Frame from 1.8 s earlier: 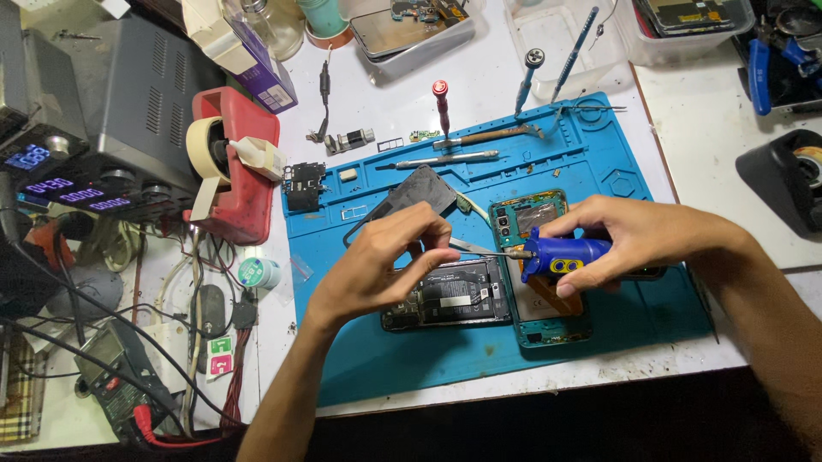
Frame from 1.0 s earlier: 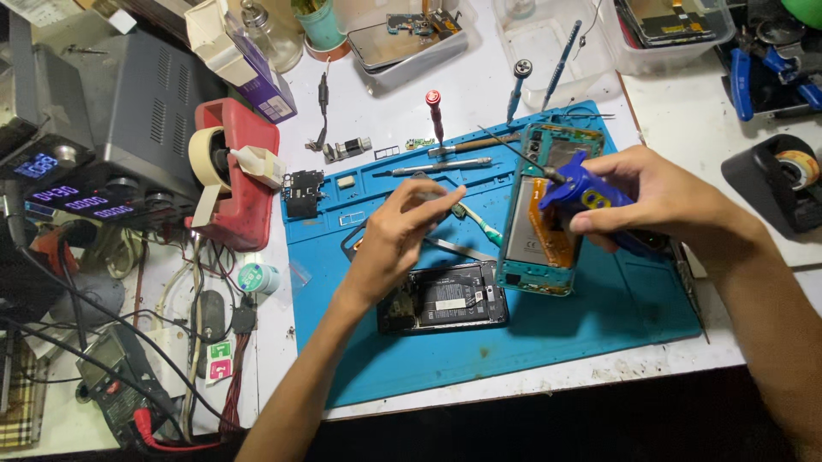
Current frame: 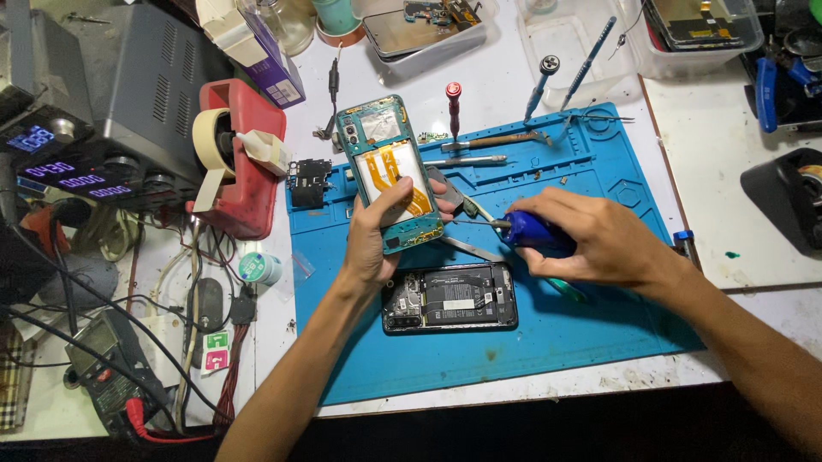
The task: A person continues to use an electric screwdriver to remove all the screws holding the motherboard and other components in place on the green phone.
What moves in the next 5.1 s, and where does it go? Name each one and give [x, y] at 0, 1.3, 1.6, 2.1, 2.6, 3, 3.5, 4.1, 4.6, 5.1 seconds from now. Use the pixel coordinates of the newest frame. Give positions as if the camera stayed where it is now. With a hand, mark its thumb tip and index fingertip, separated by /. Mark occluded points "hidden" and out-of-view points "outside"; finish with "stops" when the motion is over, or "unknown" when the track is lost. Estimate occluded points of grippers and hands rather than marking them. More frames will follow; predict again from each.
green phone with open back: [389, 175] [371, 181] [377, 175] [390, 174] [387, 175] stops
blue electric screwdriver: [555, 239] [549, 230] [558, 221] [564, 214] [563, 220] stops
left hand: [409, 181]/[424, 173] [383, 176]/[395, 158] [397, 174]/[408, 159] [428, 189]/[400, 138] [426, 189]/[397, 135] [425, 191]/[396, 138] [425, 193]/[399, 142] [425, 194]/[397, 142] [425, 194]/[398, 144] [421, 192]/[390, 143]
right hand: [520, 255]/[513, 212] [512, 243]/[520, 204] [528, 232]/[532, 197] [532, 235]/[537, 180] [529, 241]/[531, 189] [525, 248]/[526, 201] [529, 245]/[529, 192] [529, 248]/[528, 198] stops

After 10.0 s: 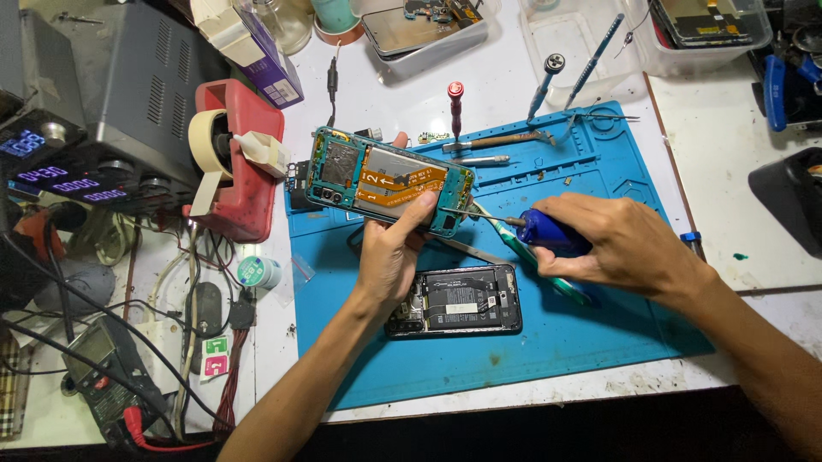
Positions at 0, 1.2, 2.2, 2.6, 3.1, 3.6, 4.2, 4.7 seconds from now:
green phone with open back: [390, 181] [391, 181] [392, 180] [386, 178] [390, 179] [410, 188] [387, 181] [388, 185]
left hand: [430, 202]/[400, 151] [432, 199]/[397, 141] [432, 202]/[401, 149] [428, 192]/[393, 137] [430, 195]/[397, 138] [440, 205]/[432, 150] [387, 209]/[438, 158] [387, 201]/[442, 163]
right hand: [537, 263]/[532, 217] [538, 264]/[534, 216] [541, 262]/[538, 213] [532, 274]/[528, 227] [537, 266]/[533, 217] [555, 232]/[531, 208] [541, 280]/[520, 228] [540, 286]/[527, 234]

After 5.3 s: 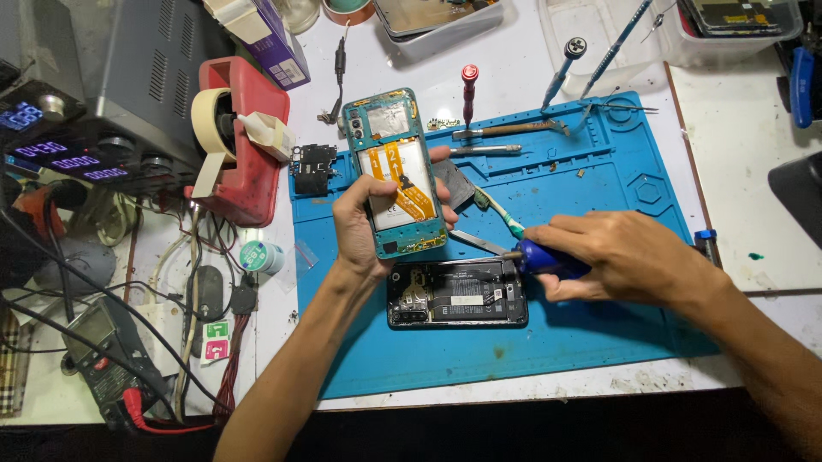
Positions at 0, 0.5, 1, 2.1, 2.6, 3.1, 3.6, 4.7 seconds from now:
green phone with open back: [394, 175] [394, 173] [398, 175] [371, 176] [366, 181] [369, 183] [370, 182] [399, 178]
blue electric screwdriver: [566, 261] [572, 248] [573, 254] [573, 242] [569, 246] [569, 250] [569, 251] [592, 205]
left hand: [395, 187]/[447, 149] [398, 186]/[448, 149] [401, 187]/[451, 153] [375, 184]/[415, 138] [368, 189]/[409, 142] [368, 188]/[412, 145] [365, 188]/[414, 144] [404, 175]/[407, 130]
right hand: [543, 292]/[527, 239] [544, 280]/[537, 224] [545, 281]/[536, 232] [543, 275]/[537, 222] [539, 286]/[534, 225] [538, 288]/[532, 226] [537, 289]/[530, 226] [557, 232]/[566, 169]

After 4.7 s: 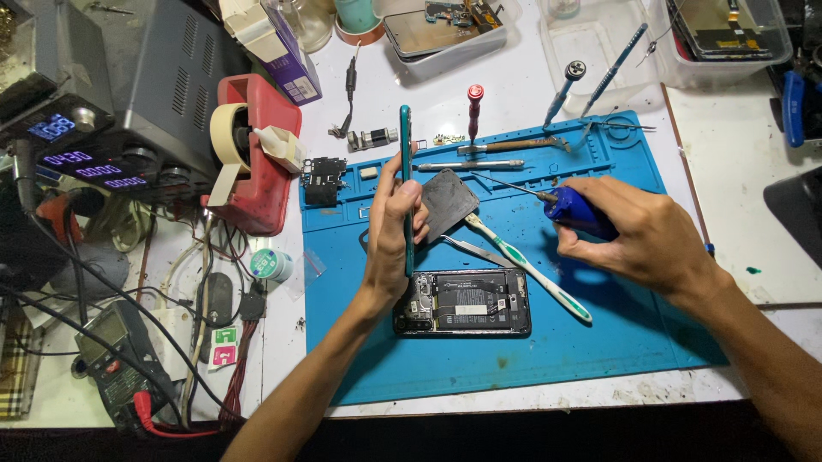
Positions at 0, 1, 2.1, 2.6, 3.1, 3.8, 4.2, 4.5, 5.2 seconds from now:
green phone with open back: [407, 190] [374, 162] [432, 169] [425, 195] [447, 178] [452, 189] [446, 201] [478, 229] [529, 296]
blue electric screwdriver: [592, 218] [586, 220] [602, 224] [602, 223] [602, 222] [605, 221] [606, 231] [579, 263] [587, 289]
left hand: [413, 187]/[415, 145] [416, 185]/[334, 135] [445, 196]/[421, 142] [417, 185]/[452, 155] [462, 207]/[437, 152] [472, 219]/[440, 153] [449, 205]/[452, 157] [454, 193]/[507, 214] [480, 248]/[480, 236]
right hand: [559, 244]/[567, 184] [556, 246]/[562, 184] [574, 233]/[558, 196] [576, 231]/[561, 207] [577, 230]/[560, 206] [581, 229]/[564, 205] [587, 230]/[565, 219] [572, 262]/[526, 250] [560, 287]/[535, 298]

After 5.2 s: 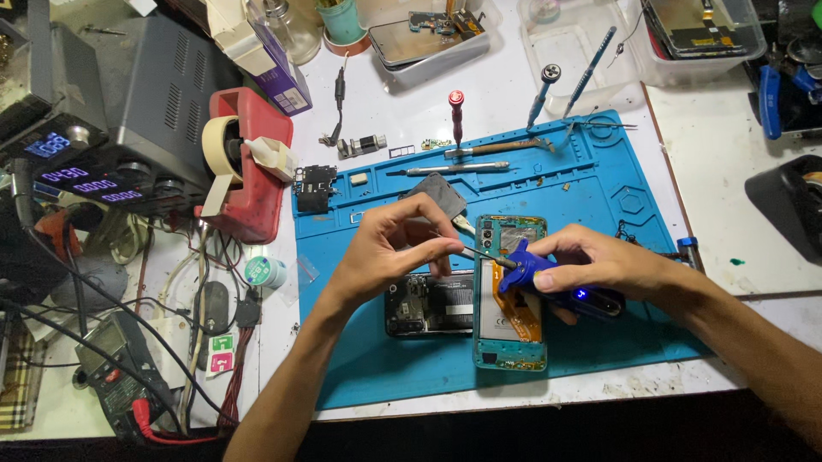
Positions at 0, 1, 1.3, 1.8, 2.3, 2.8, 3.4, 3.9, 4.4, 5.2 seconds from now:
green phone with open back: [510, 294] [556, 297] [559, 297] [557, 299] [585, 217] [558, 246] [505, 197] [477, 190] [513, 236] [452, 217]
blue electric screwdriver: [565, 285] [603, 280] [604, 283] [606, 286] [649, 212] [626, 233] [615, 217] [597, 220] [634, 187] [566, 211]
left hand: [460, 249]/[460, 237] [458, 273]/[437, 280] [455, 275]/[437, 279] [451, 281]/[441, 282] [486, 235]/[492, 236] [555, 263]/[573, 254] [519, 221]/[513, 200] [478, 199]/[488, 192] [442, 183]/[514, 214] [419, 176]/[491, 190]
right hand: [538, 284]/[517, 296] [581, 318]/[550, 300] [583, 319]/[551, 302] [585, 324]/[555, 305] [611, 224]/[592, 218] [592, 256]/[574, 232] [571, 215]/[567, 159] [546, 225]/[549, 196] [580, 191]/[585, 155] [539, 223]/[557, 178]

